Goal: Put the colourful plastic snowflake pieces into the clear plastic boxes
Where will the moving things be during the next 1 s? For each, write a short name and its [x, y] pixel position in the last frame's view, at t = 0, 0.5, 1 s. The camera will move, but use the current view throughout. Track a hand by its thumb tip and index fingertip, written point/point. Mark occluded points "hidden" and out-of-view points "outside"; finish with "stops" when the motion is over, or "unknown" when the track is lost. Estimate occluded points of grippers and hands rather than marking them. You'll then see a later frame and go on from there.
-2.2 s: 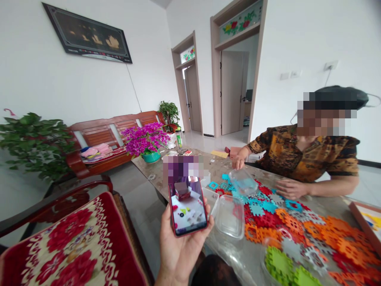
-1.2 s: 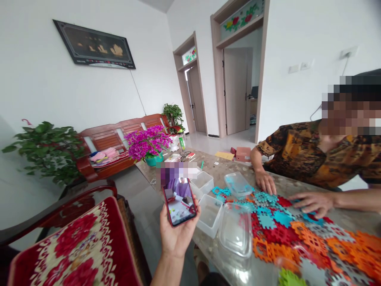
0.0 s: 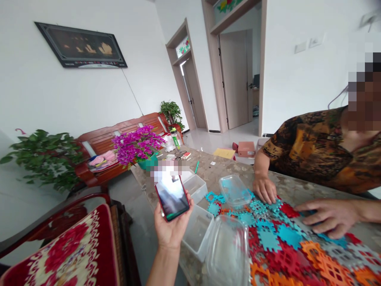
right hand: [331, 236]/[316, 235] [329, 239]/[320, 231] [324, 228]/[310, 228]

